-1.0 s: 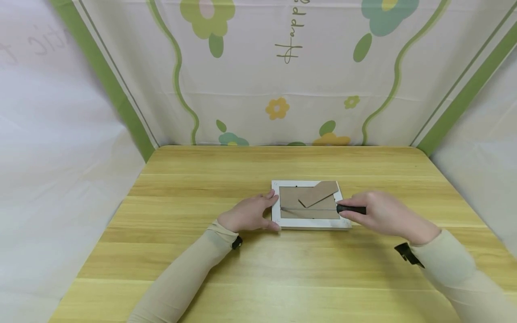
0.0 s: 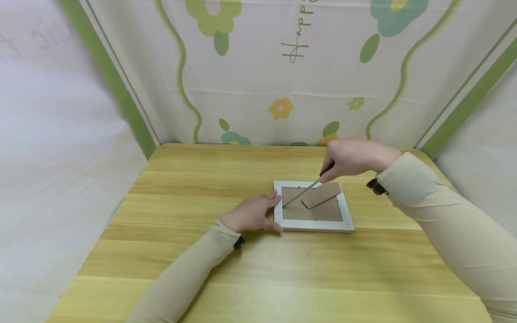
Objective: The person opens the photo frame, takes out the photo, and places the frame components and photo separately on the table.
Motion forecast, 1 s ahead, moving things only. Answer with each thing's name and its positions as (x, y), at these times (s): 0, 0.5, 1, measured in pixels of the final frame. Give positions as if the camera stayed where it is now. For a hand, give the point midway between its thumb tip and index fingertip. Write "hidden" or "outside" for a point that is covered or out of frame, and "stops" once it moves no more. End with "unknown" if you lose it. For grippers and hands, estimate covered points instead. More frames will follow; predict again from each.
black-handled screwdriver: (313, 185) (306, 182) (296, 184)
right hand: (324, 183) (318, 181) (301, 177)

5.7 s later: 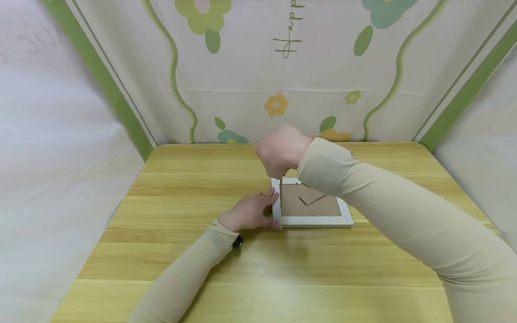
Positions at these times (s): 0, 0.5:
black-handled screwdriver: (281, 182) (297, 173)
right hand: (279, 162) (302, 166)

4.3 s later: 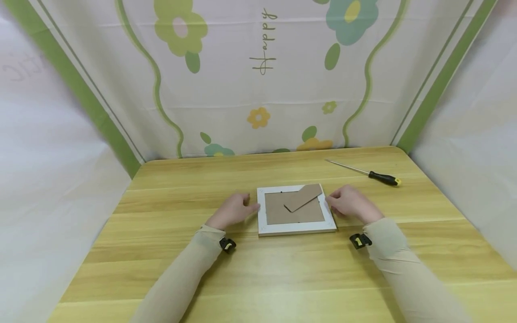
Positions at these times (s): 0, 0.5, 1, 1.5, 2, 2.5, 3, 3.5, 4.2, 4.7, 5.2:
white picture frame: (296, 209) (293, 209) (289, 204) (288, 196) (290, 178) (289, 182) (288, 180) (285, 183) (279, 182) (278, 202) (281, 213)
brown backing board with stand: (294, 207) (291, 207) (288, 202) (288, 196) (290, 187) hidden hidden hidden hidden hidden hidden
deer illustration photo: hidden hidden hidden hidden hidden (285, 180) (287, 178) (284, 183) (278, 182) (277, 202) (278, 215)
clear plastic pane: hidden hidden hidden hidden hidden (285, 180) (287, 178) (284, 183) (278, 182) (277, 202) (278, 215)
left hand: (255, 206) (261, 214) (262, 203) (261, 192) (258, 186) (253, 181) (246, 167) (254, 178) (247, 175) (253, 196) (255, 220)
right hand: (330, 206) (318, 210) (317, 203) (314, 194) (315, 184) (318, 184) (321, 184) (318, 187) (315, 166) (306, 188) (308, 196)

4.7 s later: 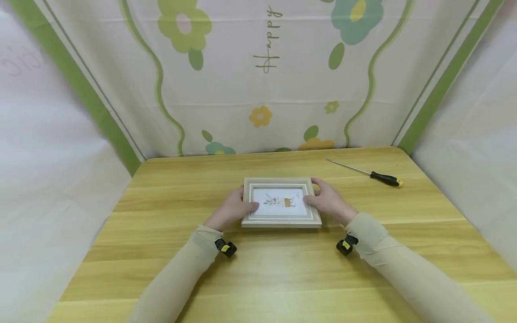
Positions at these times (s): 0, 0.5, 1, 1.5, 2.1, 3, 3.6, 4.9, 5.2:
white picture frame: (280, 202) (284, 213) (286, 194) (290, 171) (291, 168) (284, 169) stops
deer illustration photo: (279, 202) (280, 215) stops
clear plastic pane: (279, 202) (280, 215) stops
left hand: (256, 195) (258, 219) (252, 189) (254, 169) (253, 193) (260, 212) (258, 213) stops
right hand: (309, 188) (310, 195) (315, 174) (320, 152) (316, 157) (311, 171) (316, 159) (317, 191) (317, 193)

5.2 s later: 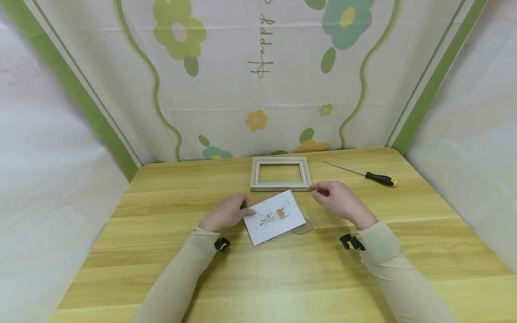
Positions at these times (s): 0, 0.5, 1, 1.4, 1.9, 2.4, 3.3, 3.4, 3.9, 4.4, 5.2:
deer illustration photo: (274, 217) (275, 227) (281, 231) (281, 231) (281, 231) (281, 231) (281, 231) (281, 231) (281, 231) (280, 231) (281, 235)
clear plastic pane: (274, 217) (273, 215) (268, 202) (245, 178) (231, 174) stops
left hand: (252, 213) (254, 212) (247, 198) (228, 181) (218, 180) (217, 185) (221, 186) (225, 180) (244, 185) (254, 202) (245, 205)
right hand: (312, 193) (313, 192) (317, 189) (318, 188) (317, 189) (315, 191) (311, 195) (308, 197) (295, 206) (279, 220) (280, 224)

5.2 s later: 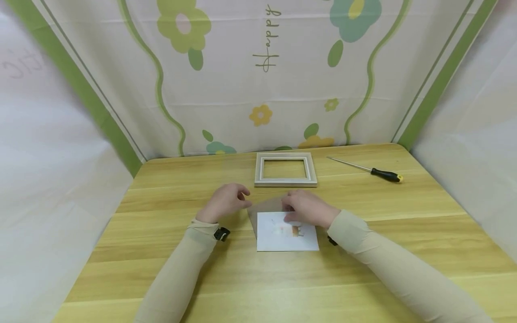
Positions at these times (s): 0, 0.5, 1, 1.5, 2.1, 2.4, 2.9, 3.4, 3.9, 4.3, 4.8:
brown backing board with stand: (270, 207) (270, 207) (270, 207) (270, 207) (270, 207) (270, 207) (270, 207) (270, 207) (284, 215) stops
deer illustration photo: (287, 231) (294, 210) (328, 166) (345, 174) (347, 192) (346, 197) stops
left hand: (250, 201) (250, 200) (251, 200) (252, 201) (252, 202) (253, 204) (258, 207) (272, 216) (278, 231) (273, 234) (268, 223)
right hand: (285, 221) (301, 199) (345, 163) (362, 171) (360, 190) (360, 194) (361, 195) (358, 190) (347, 193) stops

